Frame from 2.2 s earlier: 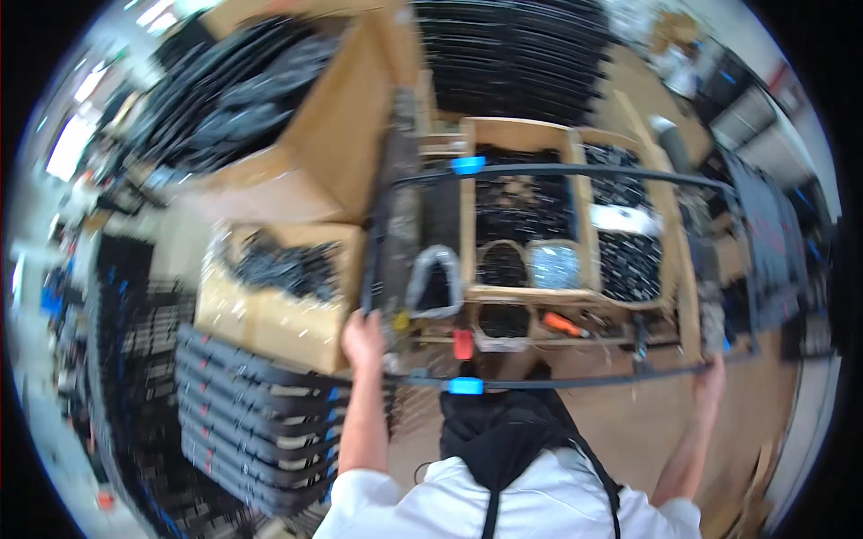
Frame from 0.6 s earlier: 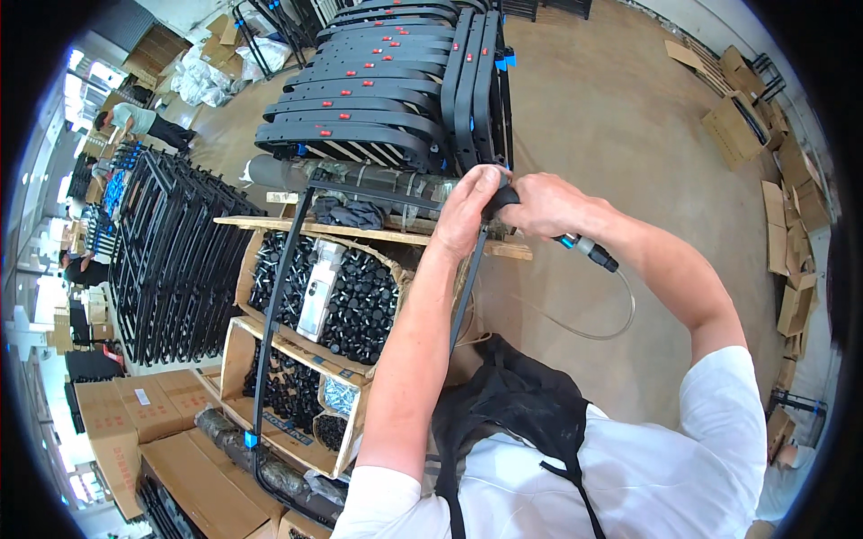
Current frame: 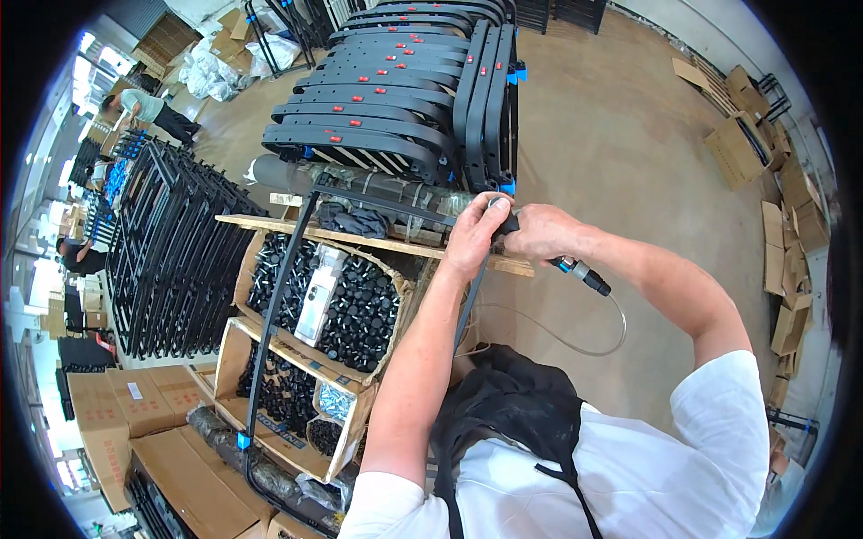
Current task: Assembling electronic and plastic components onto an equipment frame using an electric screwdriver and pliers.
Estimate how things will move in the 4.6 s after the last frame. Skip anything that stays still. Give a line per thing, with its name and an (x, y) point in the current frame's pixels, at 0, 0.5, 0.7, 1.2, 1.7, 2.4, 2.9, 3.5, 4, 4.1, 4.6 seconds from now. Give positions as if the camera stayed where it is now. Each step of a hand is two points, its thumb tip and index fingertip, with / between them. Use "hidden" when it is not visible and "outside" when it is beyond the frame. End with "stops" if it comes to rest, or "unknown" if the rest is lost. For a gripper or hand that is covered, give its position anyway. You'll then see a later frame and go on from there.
black pneumatic screwdriver with air hose: (512, 226) (504, 216) (398, 178) (291, 167) (291, 166) (283, 169) (234, 309) (235, 329) (236, 328) (237, 326) (248, 346)
left hand: (504, 203)/(512, 204) (502, 186)/(509, 187) (386, 152)/(395, 153) (270, 149)/(282, 149) (272, 152)/(285, 151) (266, 154)/(276, 153) (206, 304)/(213, 300) (212, 326)/(220, 320) (212, 327)/(221, 319) (213, 323)/(222, 316) (223, 342)/(235, 333)
right hand: (513, 241)/(534, 253) (512, 237)/(525, 231) (406, 199)/(429, 195) (295, 173)/(310, 171) (295, 175)/(317, 172) (293, 185)/(300, 182) (239, 326)/(253, 312) (243, 344)/(258, 333) (249, 342)/(257, 336) (249, 338)/(256, 333) (263, 367)/(277, 354)

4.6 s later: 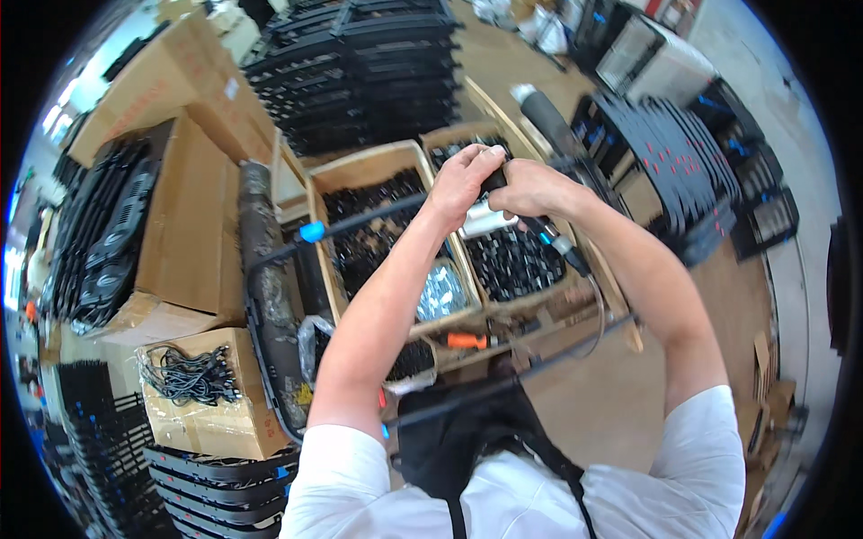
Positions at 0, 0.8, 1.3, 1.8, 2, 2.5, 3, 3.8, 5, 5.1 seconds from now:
black pneumatic screwdriver with air hose: (496, 179) (551, 378) (548, 378) (542, 366) (441, 344) (336, 309) (334, 306) (330, 298) (345, 300) (345, 299)
left hand: (497, 152)/(503, 160) (554, 371)/(554, 364) (554, 363)/(553, 358) (539, 350)/(534, 350) (407, 311)/(420, 312) (323, 288)/(328, 303) (323, 284)/(326, 298) (324, 278)/(312, 292) (343, 280)/(328, 296) (343, 280)/(327, 296)
right hand: (500, 206)/(513, 212) (553, 399)/(560, 386) (551, 398)/(554, 385) (537, 397)/(531, 359) (460, 374)/(453, 321) (350, 328)/(339, 295) (350, 324)/(341, 291) (344, 321)/(335, 293) (365, 320)/(361, 291) (365, 320)/(360, 291)

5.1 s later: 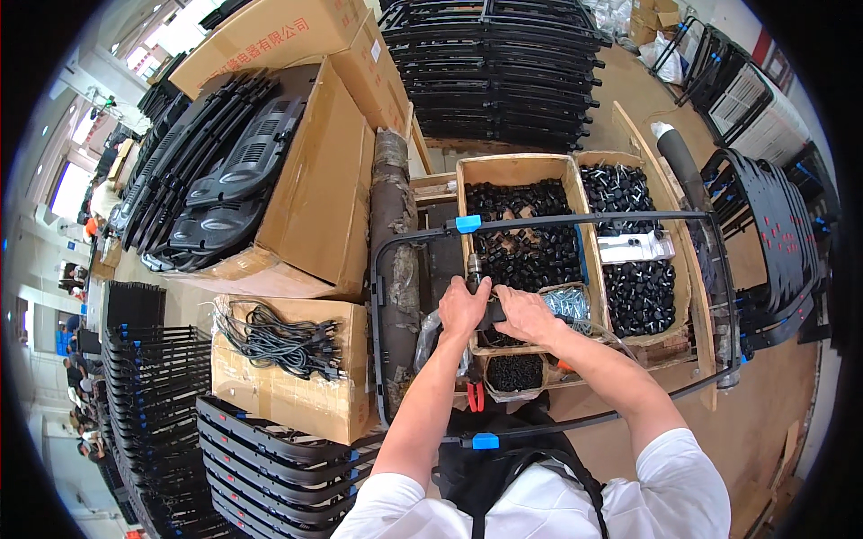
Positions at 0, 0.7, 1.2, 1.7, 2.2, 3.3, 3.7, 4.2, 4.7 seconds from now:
black pneumatic screwdriver with air hose: (484, 299) (484, 290) (484, 292) (489, 303) (480, 471) (476, 466) (474, 461) (472, 467) (485, 472)
left hand: (487, 280)/(463, 290) (488, 272)/(463, 278) (490, 275)/(466, 279) (492, 284)/(467, 289) (473, 460)/(475, 456) (471, 449)/(467, 448) (470, 443)/(463, 445) (469, 450)/(463, 449) (483, 455)/(481, 460)
right hand: (499, 325)/(503, 296) (496, 314)/(499, 283) (497, 319)/(496, 294) (500, 330)/(497, 302) (501, 494)/(491, 471) (484, 491)/(489, 459) (483, 487)/(484, 464) (481, 491)/(482, 474) (497, 494)/(500, 474)

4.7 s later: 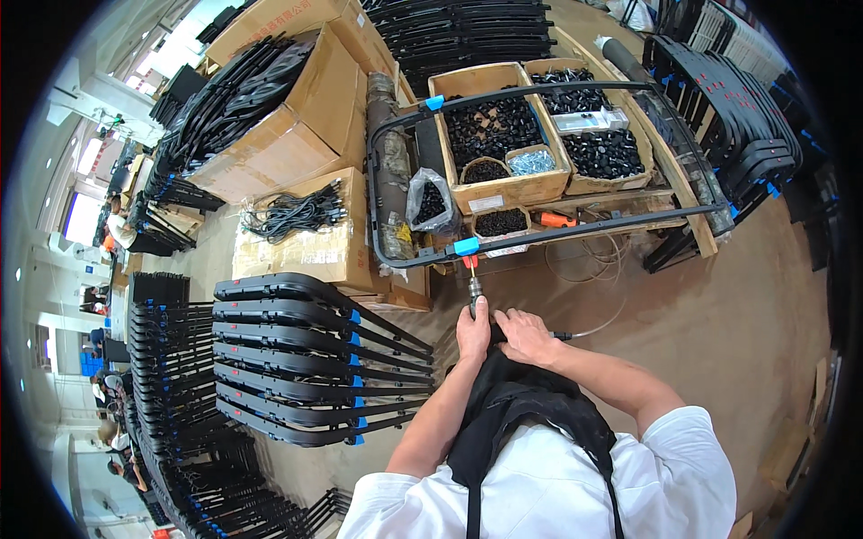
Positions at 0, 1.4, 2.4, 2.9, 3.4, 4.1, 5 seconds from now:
black pneumatic screwdriver with air hose: (487, 321) (489, 313) (627, 271) (643, 224) (649, 216) (658, 203) (658, 203)
black threaded knob: hidden hidden hidden hidden (621, 110) (644, 85) (644, 89)
black threaded knob: hidden hidden hidden hidden hidden (680, 174) (720, 219)
left hand: (481, 298)/(482, 314) (485, 288)/(483, 303) (589, 215)/(589, 216) (599, 187)/(601, 181) (626, 111)/(623, 110) (643, 85)/(648, 82) (641, 84)/(647, 86)
right hand: (503, 347)/(502, 319) (508, 333)/(501, 314) (625, 289)/(637, 271) (650, 240)/(654, 223) (627, 168)/(628, 167) (678, 174)/(677, 173) (720, 226)/(721, 216)

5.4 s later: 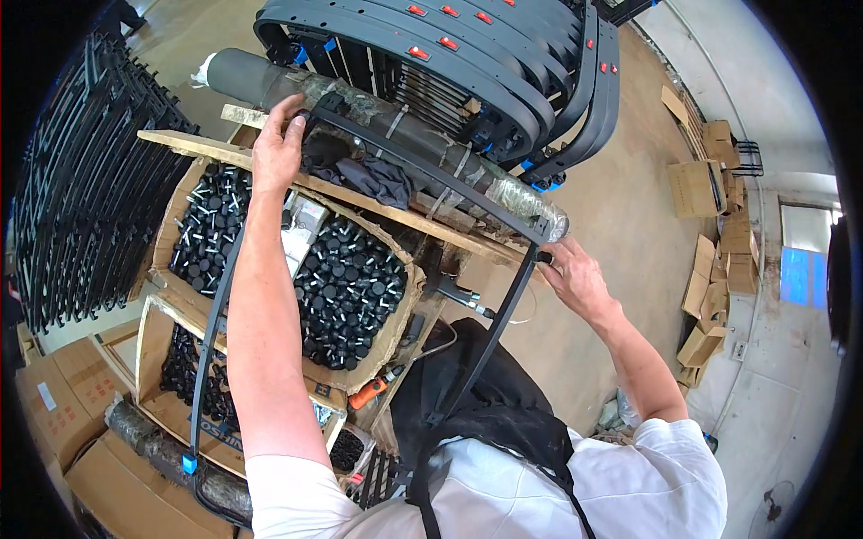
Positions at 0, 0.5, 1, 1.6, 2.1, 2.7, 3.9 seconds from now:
left hand: (300, 118)/(306, 103) (301, 120)/(304, 104) (311, 118)/(308, 107) (303, 119)/(302, 105) (307, 116)/(305, 105) (333, 112)/(287, 91) (329, 122)/(310, 120)
right hand: (545, 268)/(544, 251) (538, 259)/(548, 243) (539, 252)/(557, 244) (556, 285)/(568, 259) (561, 268)/(561, 258) (534, 255)/(551, 249) (538, 251)/(555, 251)

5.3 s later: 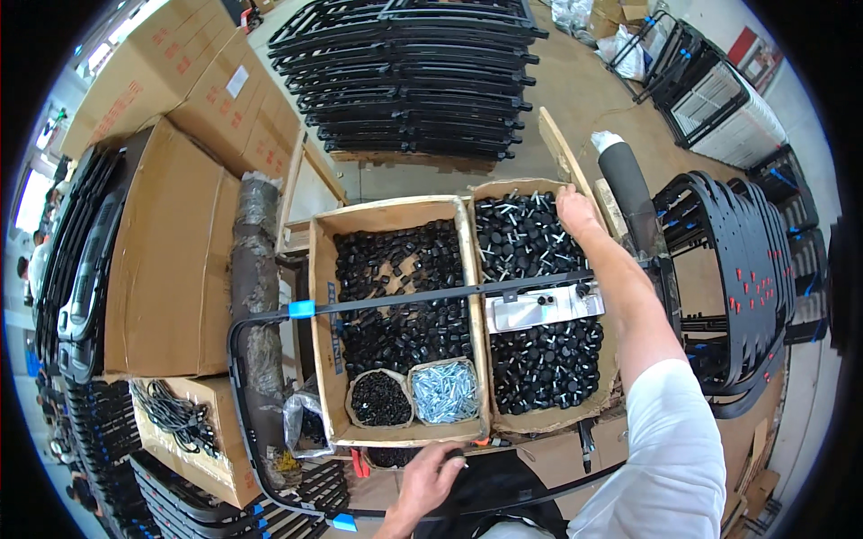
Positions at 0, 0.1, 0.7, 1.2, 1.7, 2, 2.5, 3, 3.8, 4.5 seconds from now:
black tubular frame with blue tape: (458, 393) (458, 393) (458, 393) (458, 393) (458, 393) (458, 393) (458, 393) (458, 393) (458, 393) (458, 368)
black threaded knob: hidden hidden (446, 489) (449, 501) (477, 506) (485, 506) hidden hidden hidden hidden
black threaded knob: hidden hidden (488, 276) (484, 267) (479, 257) (464, 253) (462, 255) hidden hidden hidden
left hand: (462, 462)/(457, 444) (469, 466)/(468, 448) (450, 499)/(454, 478) (454, 510)/(454, 489) (480, 515)/(476, 498) (489, 513)/(486, 497) (504, 519)/(510, 504) (500, 513)/(510, 501) (515, 511)/(518, 501) (524, 505)/(525, 498)
right hand: (560, 201)/(561, 196) (551, 215)/(550, 205) (492, 289)/(484, 272) (491, 277)/(487, 263) (471, 274)/(474, 257) (456, 262)/(470, 250) (465, 271)/(466, 255) (480, 274)/(499, 270) (468, 263)/(499, 252) (474, 274)/(503, 250)

